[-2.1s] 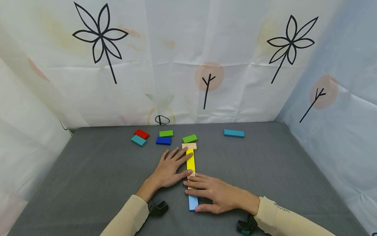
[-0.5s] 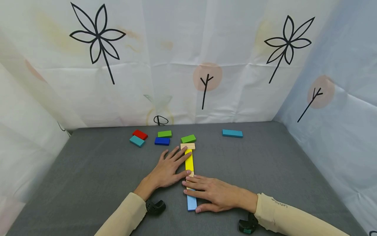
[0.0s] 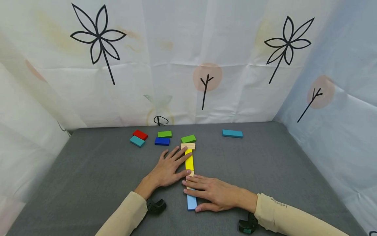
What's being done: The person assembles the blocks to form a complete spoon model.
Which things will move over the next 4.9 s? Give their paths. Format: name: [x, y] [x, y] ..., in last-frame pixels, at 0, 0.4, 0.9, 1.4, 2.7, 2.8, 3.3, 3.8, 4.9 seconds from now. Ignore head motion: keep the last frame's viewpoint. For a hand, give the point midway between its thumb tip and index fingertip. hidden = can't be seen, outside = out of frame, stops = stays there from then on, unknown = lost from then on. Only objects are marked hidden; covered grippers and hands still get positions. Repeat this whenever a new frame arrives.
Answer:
green rectangular block: [188, 139] [188, 139] [188, 139] [188, 139] [188, 139] [188, 139] [189, 138] [192, 135] [201, 129]

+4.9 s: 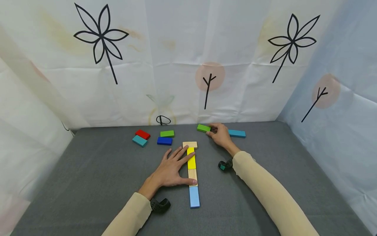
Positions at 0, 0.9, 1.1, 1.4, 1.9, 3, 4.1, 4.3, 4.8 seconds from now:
long teal block: [236, 133] [236, 133] [236, 133] [236, 133] [233, 132] [191, 137] stops
right hand: [207, 128] [237, 129] [241, 131] [240, 133] [237, 133] [194, 137] [194, 137] [194, 137] [199, 130]

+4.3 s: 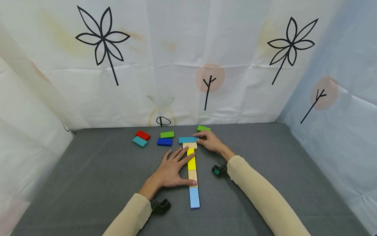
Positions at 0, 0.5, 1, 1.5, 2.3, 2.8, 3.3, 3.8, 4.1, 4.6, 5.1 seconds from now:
right hand: [194, 138] [199, 132] [207, 128] [207, 130] [207, 132] [207, 133] [206, 135] [205, 134] [205, 134] stops

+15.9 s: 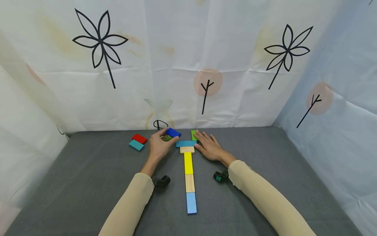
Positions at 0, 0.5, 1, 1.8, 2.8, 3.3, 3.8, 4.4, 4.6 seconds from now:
dark blue block: [173, 133] [181, 132] [178, 133] [174, 135] stops
left hand: [171, 133] [179, 131] [177, 131] [173, 134] unknown

